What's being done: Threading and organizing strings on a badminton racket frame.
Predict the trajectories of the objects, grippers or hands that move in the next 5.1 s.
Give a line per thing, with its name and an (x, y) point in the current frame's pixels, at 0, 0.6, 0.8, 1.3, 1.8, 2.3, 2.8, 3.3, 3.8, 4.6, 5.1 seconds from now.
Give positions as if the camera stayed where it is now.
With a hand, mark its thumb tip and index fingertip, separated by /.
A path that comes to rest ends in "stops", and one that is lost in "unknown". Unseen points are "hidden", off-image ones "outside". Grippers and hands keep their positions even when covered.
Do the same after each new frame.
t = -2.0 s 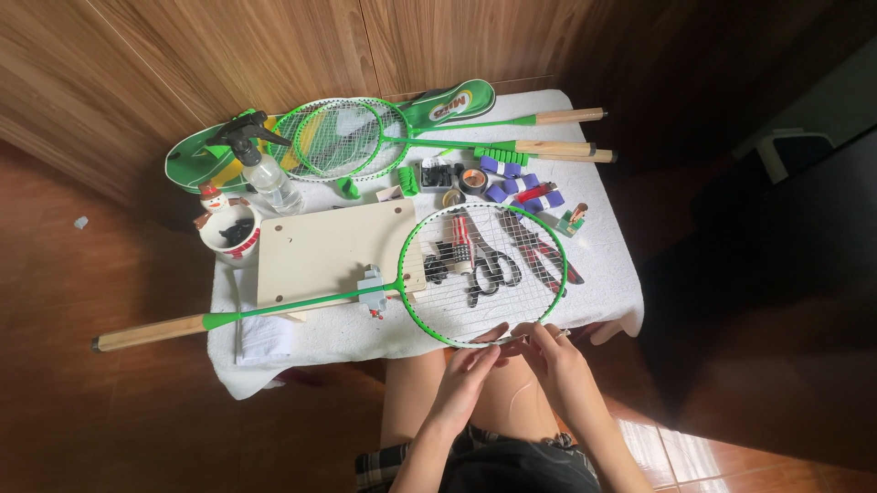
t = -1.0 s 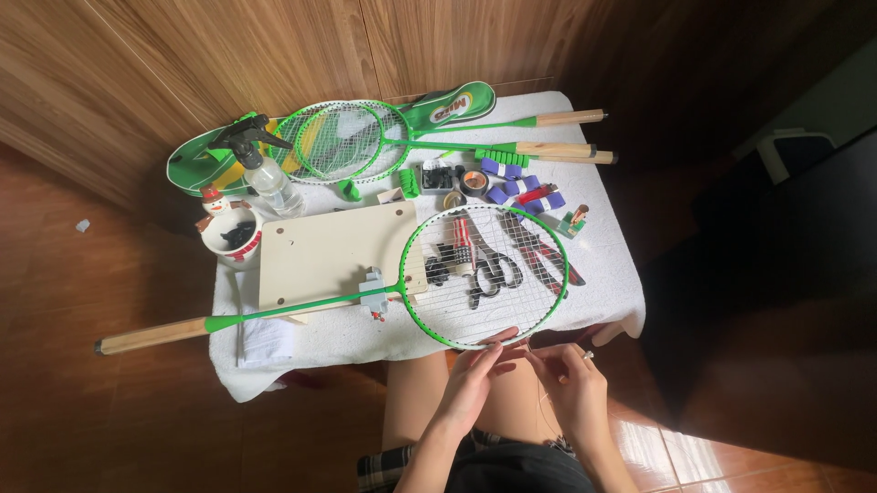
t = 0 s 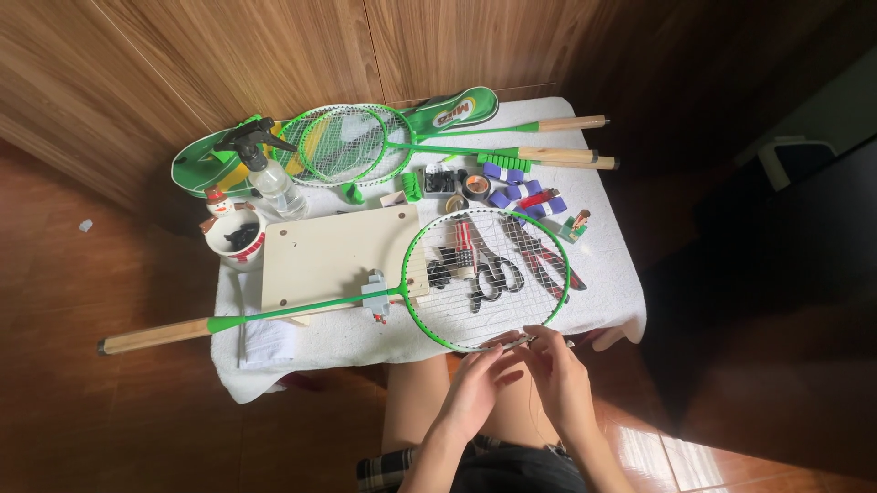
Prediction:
thin white racket string: (529, 373) (535, 372) (537, 374) (535, 379) (545, 384) (546, 382) (549, 381) (550, 382) (547, 388) (547, 396) (552, 393)
left hand: (498, 346)/(516, 336) (495, 346)/(508, 337) (494, 346)/(509, 335) (495, 347)/(506, 335) (501, 346)/(506, 325) (496, 332)/(504, 325) (500, 336)/(500, 325) (503, 343)/(503, 322) (494, 340)/(496, 317) stops
right hand: (520, 353)/(531, 328) (529, 366)/(541, 357) (531, 362)/(538, 355) (523, 346)/(524, 327) (509, 315)/(504, 309) (502, 316)/(501, 290) (514, 324)/(509, 311) (502, 305)/(501, 299) (510, 327)/(508, 313) (506, 327)/(502, 311) (492, 322)/(481, 310)

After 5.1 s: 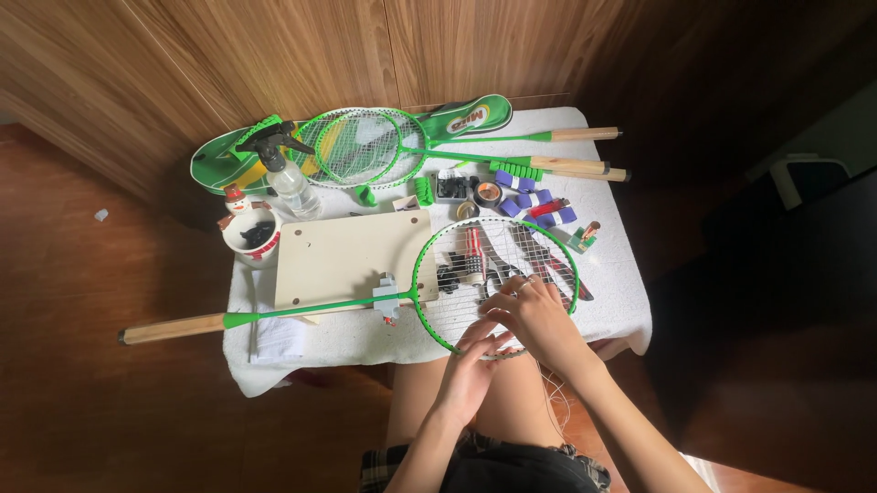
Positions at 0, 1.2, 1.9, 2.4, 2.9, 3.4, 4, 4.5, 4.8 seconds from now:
left hand: (489, 341)/(495, 315) (461, 340)/(484, 311) (432, 315)/(490, 303) (429, 314)/(487, 303) (431, 312)/(483, 303) (427, 301)/(489, 293) (426, 312)/(485, 299) (423, 306)/(483, 292) (423, 300)/(486, 292)
right hand: (496, 321)/(486, 309) (506, 313)/(503, 300) (500, 305)/(493, 293) (494, 306)/(493, 297) (490, 305)/(482, 296) (498, 287)/(501, 279) (499, 303)/(499, 295) (497, 297)/(497, 283) (488, 293)/(480, 287)

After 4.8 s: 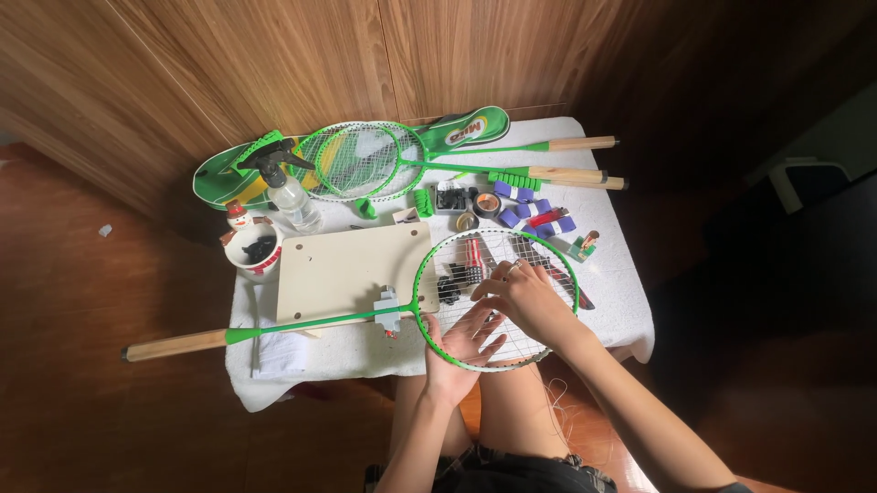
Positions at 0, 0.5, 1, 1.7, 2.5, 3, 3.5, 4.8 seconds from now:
thin white racket string: (554, 398) (549, 386) (552, 375) stops
left hand: (423, 311)/(486, 301) (449, 303)/(495, 293) (437, 295)/(497, 285) (431, 306)/(486, 291) (438, 301)/(490, 287) (437, 298)/(488, 284) (438, 298)/(481, 276) (432, 290)/(479, 275)
right hand: (487, 303)/(479, 297) (508, 270)/(508, 264) (514, 260)/(518, 249) (496, 298)/(499, 289) (489, 286)/(484, 278) (493, 283)/(493, 274) (494, 281)/(493, 270) (488, 276)/(489, 266)

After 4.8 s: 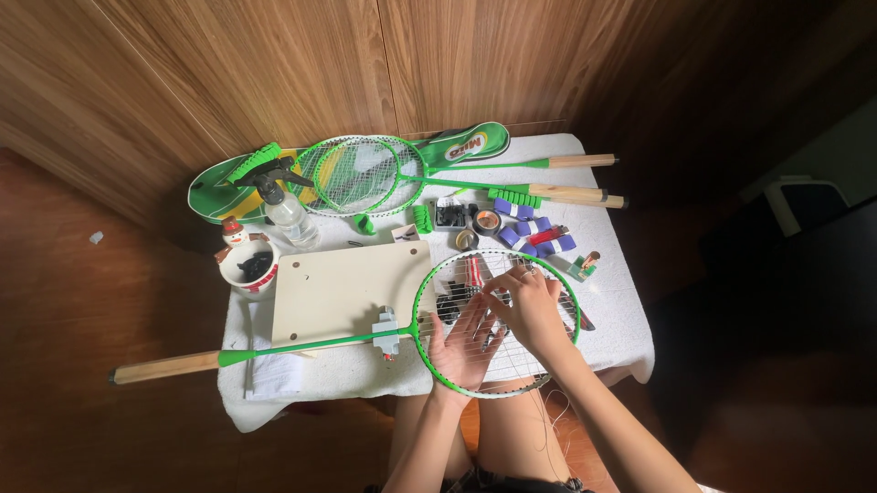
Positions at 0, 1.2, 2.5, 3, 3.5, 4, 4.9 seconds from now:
left hand: (430, 313)/(478, 297) (433, 305)/(481, 289) (428, 305)/(475, 286) (430, 302)/(473, 281) (431, 284)/(485, 275) (438, 280)/(494, 268) (442, 287)/(485, 266)
right hand: (487, 300)/(488, 289) (482, 286)/(485, 272) (480, 292)/(480, 280) (483, 286)/(481, 274) (490, 275)/(490, 268) (499, 247)/(500, 244) (488, 273)/(496, 265)

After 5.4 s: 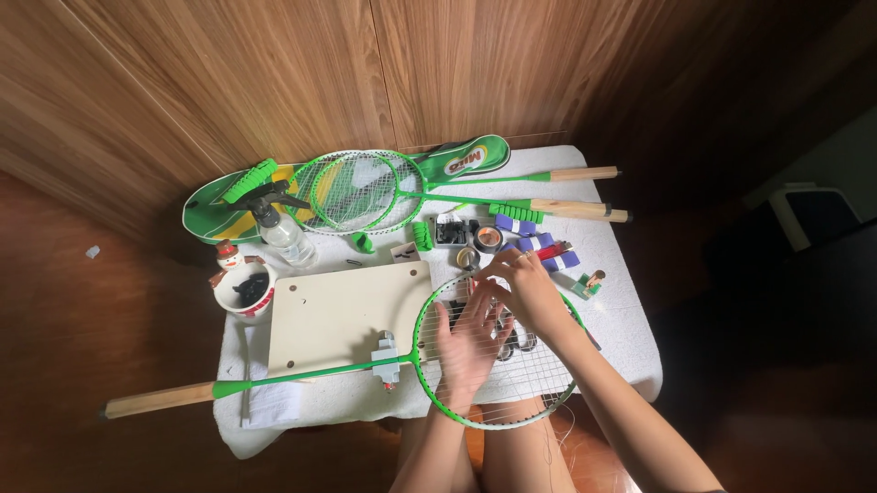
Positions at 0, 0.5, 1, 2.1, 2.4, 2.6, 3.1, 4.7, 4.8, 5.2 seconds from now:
thin white racket string: (556, 427) (554, 425) (567, 436) (564, 440) (564, 441) (561, 441) (558, 434) (548, 440) (552, 435) (657, 206)
right hand: (484, 289)/(480, 276) (508, 233)/(501, 237) (517, 261)/(515, 254) (501, 290)/(513, 287) (499, 287)/(510, 282) (504, 286)/(506, 278) (493, 268)/(497, 261) (489, 257)/(486, 253) (490, 250)/(488, 246) (713, 189)/(728, 194)

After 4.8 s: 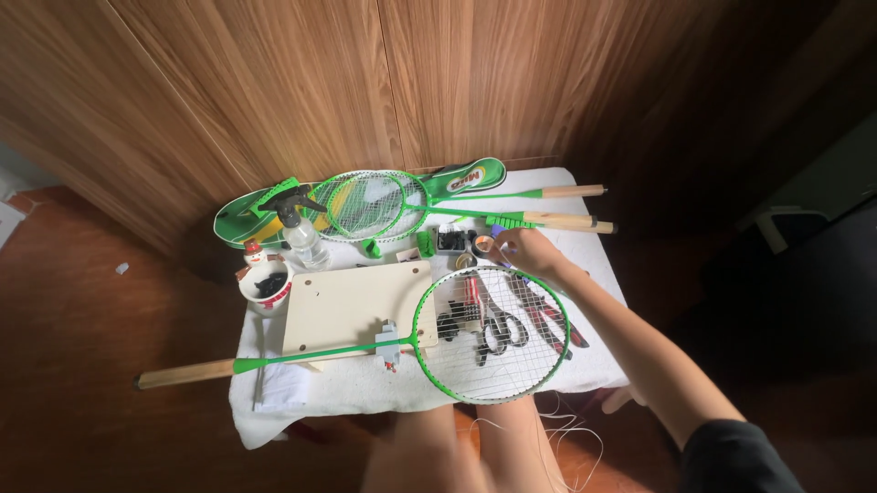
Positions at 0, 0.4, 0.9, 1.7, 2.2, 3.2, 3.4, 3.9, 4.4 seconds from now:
thin white racket string: (548, 430) (644, 225) (547, 411) (647, 232) (556, 410) (540, 422) (536, 417) (651, 259) (501, 265)
left hand: (479, 481)/(475, 461) (387, 323)/(384, 308) (417, 309)/(413, 305) stops
right hand: (490, 256)/(489, 254) (692, 207)/(707, 213) (580, 224)/(572, 214) (672, 206)/(691, 201) (498, 259)/(499, 259) (490, 264)/(493, 262) (506, 253)/(512, 253) (659, 235)/(670, 229) (485, 264)/(486, 259)

